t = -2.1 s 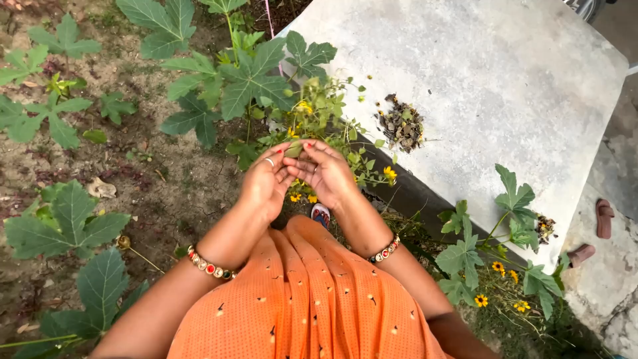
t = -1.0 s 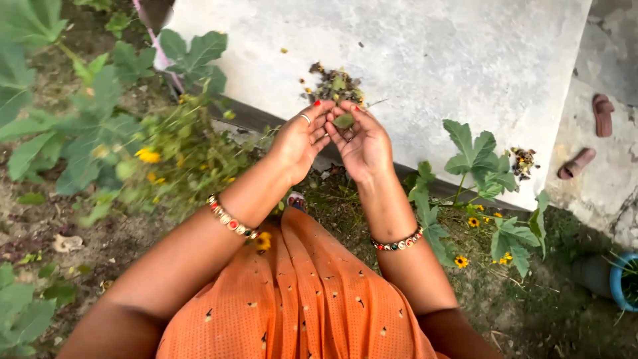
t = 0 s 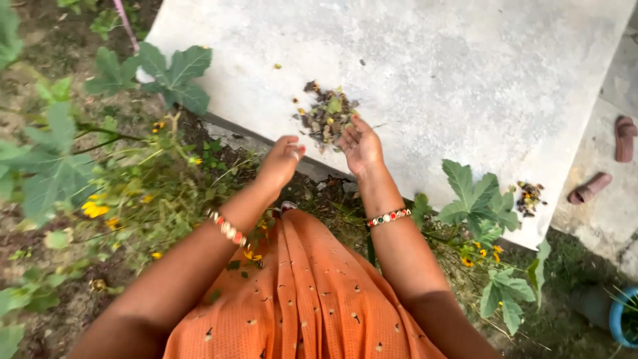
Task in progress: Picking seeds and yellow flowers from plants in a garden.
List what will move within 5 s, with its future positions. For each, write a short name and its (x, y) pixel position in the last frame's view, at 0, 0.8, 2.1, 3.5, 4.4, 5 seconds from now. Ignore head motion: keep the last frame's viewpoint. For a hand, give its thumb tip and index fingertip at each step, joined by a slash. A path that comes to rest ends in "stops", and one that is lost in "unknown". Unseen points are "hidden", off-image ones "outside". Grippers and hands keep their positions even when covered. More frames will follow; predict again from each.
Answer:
bushy plant with yellow flowers: (155, 194) (132, 252) (149, 240) (178, 228) (177, 227) (196, 206)
left hand: (302, 150)/(300, 140) (157, 266)/(146, 236) (188, 227)/(172, 200) (203, 212)/(201, 185) (171, 190)/(183, 187) (243, 131)/(261, 133)
right hand: (355, 119)/(353, 116) (214, 252)/(210, 242) (216, 212)/(208, 212) (211, 197)/(203, 196) (197, 193)/(192, 192) (277, 141)/(262, 145)

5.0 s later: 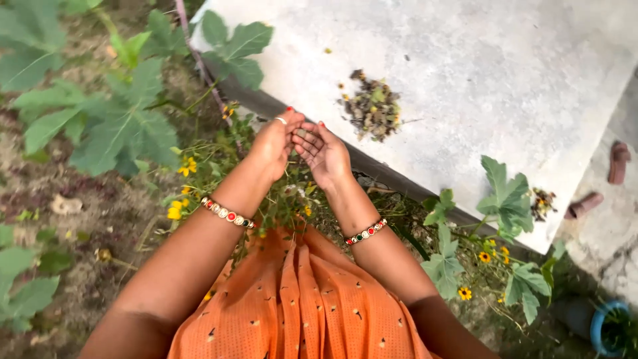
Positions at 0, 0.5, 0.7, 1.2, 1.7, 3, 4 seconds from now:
bushy plant with yellow flowers: (254, 184) (254, 184) (254, 184) (254, 184) (200, 210) (223, 217) (213, 217)
left hand: (287, 111)/(302, 116) (387, 100)/(375, 113) (373, 99)/(363, 102) (216, 109)/(218, 106) (162, 158)/(172, 155) (211, 208)/(205, 180) (180, 165)/(200, 162)
right hand: (320, 124)/(304, 127) (413, 117)/(386, 119) (424, 116)/(397, 122) (266, 133)/(258, 123) (218, 226)/(201, 210) (226, 182)/(229, 180) (221, 170)/(220, 170)

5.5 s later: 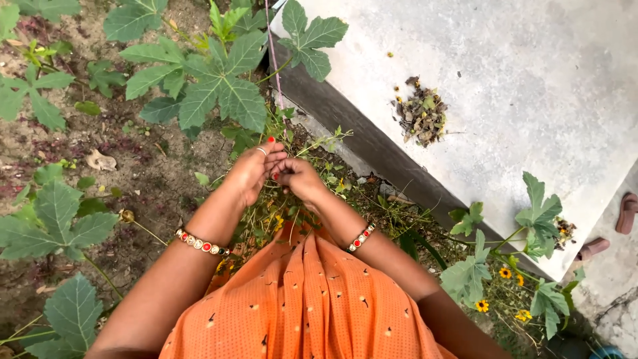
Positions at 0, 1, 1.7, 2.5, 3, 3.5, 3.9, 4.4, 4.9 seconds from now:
bushy plant with yellow flowers: (284, 194) (310, 155) (310, 155) (310, 155) (259, 170) (256, 176) (266, 185) (271, 172) (272, 168)
left hand: (269, 142)/(282, 147) (367, 136)/(369, 124) (416, 119)/(413, 126) (288, 94)/(289, 91) (234, 141)/(228, 124) (238, 157)/(232, 134) (262, 177)/(254, 152) (264, 176)/(259, 147) (273, 171)/(269, 149)
right hand: (276, 179)/(274, 175) (358, 142)/(357, 133) (430, 136)/(425, 131) (359, 124)/(358, 109) (258, 198)/(247, 174) (270, 206)/(258, 197) (265, 160)/(256, 155) (294, 151)/(291, 135) (290, 150)/(280, 141)

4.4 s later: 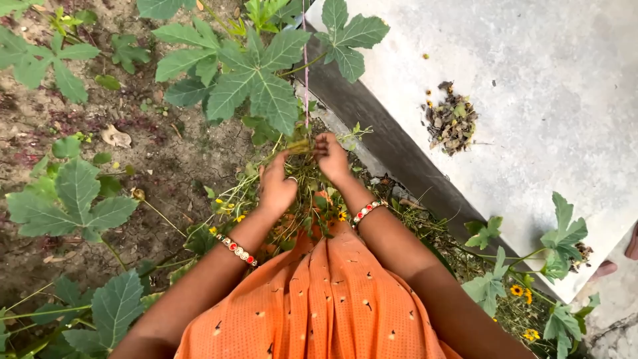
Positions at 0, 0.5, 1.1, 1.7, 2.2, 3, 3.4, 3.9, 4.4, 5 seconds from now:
small dark dried seed head: hidden hidden hidden (313, 157) (305, 168) (310, 172) hidden hidden hidden hidden
left hand: (287, 181)/(285, 151) (296, 175)/(294, 152) (293, 171)/(291, 155) (287, 148)/(295, 151) (276, 145)/(290, 142) (288, 157)/(307, 149) (378, 155)/(389, 152) (471, 145)/(472, 156) (490, 132)/(481, 139) (345, 129)/(350, 111)
right hand: (318, 155)/(316, 138) (314, 154)/(305, 144) (311, 155)/(310, 155) (305, 159)/(305, 155) (309, 165)/(307, 163) (328, 173)/(310, 162) (421, 176)/(392, 164) (500, 168)/(475, 156) (521, 156)/(489, 148) (361, 173)/(354, 165)

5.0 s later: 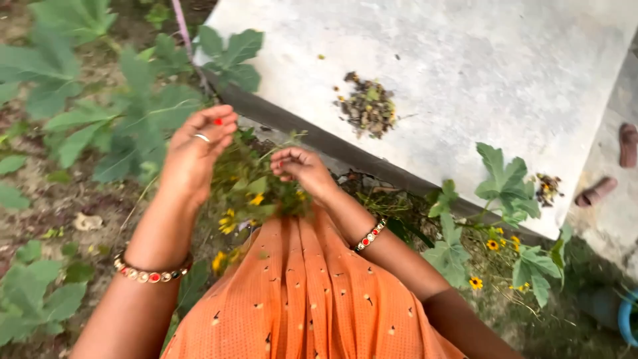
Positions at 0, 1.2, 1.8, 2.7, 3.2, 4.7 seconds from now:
bushy plant with yellow flowers: (259, 189) (227, 159) (237, 177) (305, 150) (307, 180) (283, 206)
left hand: (223, 128)/(227, 110) (202, 193)/(188, 162) (185, 198)/(191, 178) (226, 190)/(233, 184) (279, 204)/(281, 166) (270, 177)/(268, 159)
right hand: (283, 164)/(275, 159) (280, 159)/(286, 127) (216, 242)/(206, 235) (315, 147)/(309, 117) (289, 213)/(300, 177) (281, 216)/(275, 210)

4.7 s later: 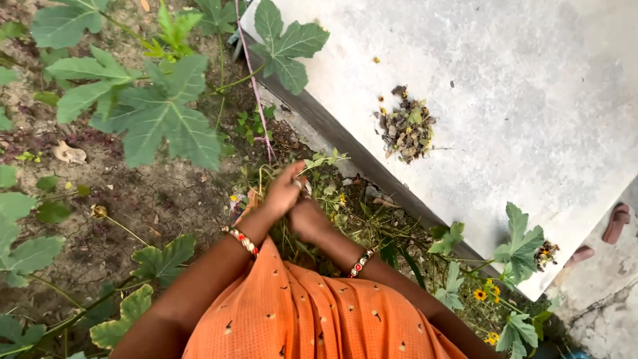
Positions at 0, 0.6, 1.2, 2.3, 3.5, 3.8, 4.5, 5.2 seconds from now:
bushy plant with yellow flowers: (304, 209) (316, 231) (310, 219) (307, 225) (302, 220) (308, 214) (308, 214) (268, 214)
left hand: (300, 177)/(303, 158) (308, 213)/(304, 193) (293, 192)/(279, 181) (289, 198)/(269, 164) (290, 189)/(287, 147) (321, 148)/(324, 128) (434, 111)/(436, 121) (313, 202)/(297, 167)
right hand: (298, 218)/(294, 211) (292, 162)/(289, 161) (290, 185)/(282, 170) (283, 175)/(278, 170) (312, 150)/(305, 146) (346, 132)/(331, 132) (478, 132)/(445, 134) (398, 117)/(395, 107)

